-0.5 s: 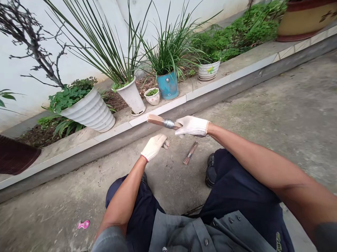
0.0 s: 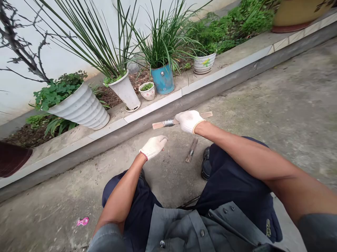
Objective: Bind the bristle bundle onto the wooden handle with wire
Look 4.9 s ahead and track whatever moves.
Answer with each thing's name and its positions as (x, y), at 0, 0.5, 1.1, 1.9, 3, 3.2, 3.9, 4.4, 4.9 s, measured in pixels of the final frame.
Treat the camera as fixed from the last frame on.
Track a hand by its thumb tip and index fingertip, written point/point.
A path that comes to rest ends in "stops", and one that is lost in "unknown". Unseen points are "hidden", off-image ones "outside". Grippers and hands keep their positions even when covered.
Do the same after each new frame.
wooden stick with silver wire coil: (173, 122) (172, 123) (172, 123) (164, 126) (160, 125) (167, 125) (165, 137) (168, 128) (169, 141)
left hand: (165, 139)/(166, 144) (167, 144)/(166, 148) (171, 143)/(175, 143) (168, 137)/(171, 141) (169, 139)/(171, 143) (171, 143)/(172, 146) (167, 141)/(166, 147) (168, 142)/(169, 146) (162, 141)/(159, 148)

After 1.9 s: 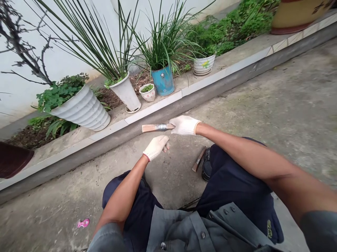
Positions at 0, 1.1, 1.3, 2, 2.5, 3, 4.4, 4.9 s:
wooden stick with silver wire coil: (165, 127) (161, 126) (167, 126) (166, 138) (168, 129) (169, 142) (159, 126) (176, 146)
left hand: (169, 138)/(171, 142) (170, 140)/(172, 144) (172, 144)/(173, 147) (167, 142)/(166, 148) (168, 143)/(170, 147) (162, 142)/(160, 149) (170, 145)/(172, 149) (164, 146)/(165, 150)
right hand: (173, 132)/(173, 130) (169, 130)/(167, 128) (173, 124)/(173, 125) (173, 139)/(171, 139) (172, 124)/(172, 125) (174, 137)/(171, 140) (168, 131)/(168, 129) (179, 139)/(178, 139)

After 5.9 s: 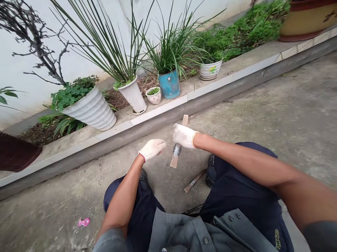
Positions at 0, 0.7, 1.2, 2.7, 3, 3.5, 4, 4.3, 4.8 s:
wooden stick with silver wire coil: (177, 148) (171, 123) (177, 152) (167, 124) (173, 130) (174, 151) (171, 129) (178, 146) (167, 131)
left hand: (166, 145)/(165, 150) (176, 147)/(177, 150) (164, 143)/(162, 149) (171, 144)/(171, 150) (174, 151)/(176, 154) (167, 143)/(167, 149) (175, 150)/(177, 154) (168, 146)/(168, 151) (170, 141)/(171, 148)
right hand: (181, 140)/(181, 141) (179, 124)/(178, 124) (187, 146)/(184, 148) (176, 131)/(175, 129) (180, 128)/(179, 127) (184, 147)/(181, 147) (179, 128)/(178, 128) (181, 138)/(181, 139) (175, 137)/(175, 134)

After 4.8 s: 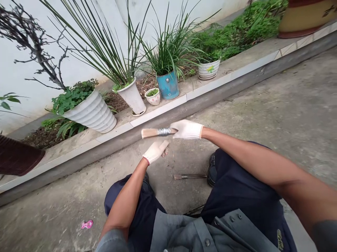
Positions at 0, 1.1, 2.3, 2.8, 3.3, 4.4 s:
wooden stick with silver wire coil: (166, 132) (165, 129) (170, 130) (172, 148) (171, 131) (177, 135)
left hand: (169, 142)/(170, 149) (169, 143)/(171, 148) (172, 149)/(174, 152) (166, 143)/(165, 150) (172, 148)/(173, 152) (169, 146)/(170, 151)
right hand: (175, 137)/(174, 135) (174, 133)/(174, 131) (177, 128)/(177, 127) (182, 145)/(179, 146) (178, 129)/(178, 129) (182, 133)/(183, 132)

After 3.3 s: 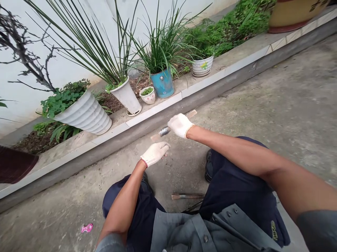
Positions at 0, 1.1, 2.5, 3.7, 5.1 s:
wooden stick with silver wire coil: (167, 130) (173, 133) (169, 149) (163, 127) (171, 138)
right hand: (174, 128)/(174, 128) (178, 131)/(179, 131) (180, 148)/(178, 147) (172, 132)/(173, 131) (177, 135)/(177, 135)

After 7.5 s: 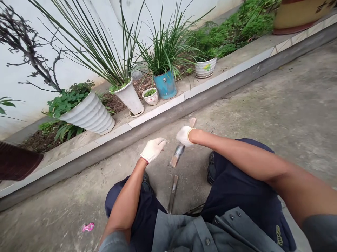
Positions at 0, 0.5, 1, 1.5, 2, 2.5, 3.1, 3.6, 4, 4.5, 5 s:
wooden stick with silver wire coil: (180, 148) (166, 125) (178, 157) (169, 127) (176, 157) (168, 125) (171, 151) (172, 130) (177, 158) (170, 124) (178, 158)
left hand: (165, 142)/(167, 147) (170, 145)/(168, 153) (164, 144)/(164, 151) (171, 147)/(169, 154) (167, 147)/(164, 153) (169, 146)/(171, 150) (168, 145)/(167, 152) (168, 145)/(168, 151) (165, 145)/(163, 152) (170, 148)/(168, 155) (164, 145)/(163, 151)
right hand: (186, 144)/(185, 143) (175, 130)/(175, 128) (189, 152)/(187, 152) (178, 130)/(177, 129) (188, 152)/(186, 152) (176, 129)/(176, 128) (183, 150)/(182, 148) (179, 130)/(178, 130) (189, 153)/(187, 152) (178, 125)/(177, 124) (190, 156)/(187, 153)

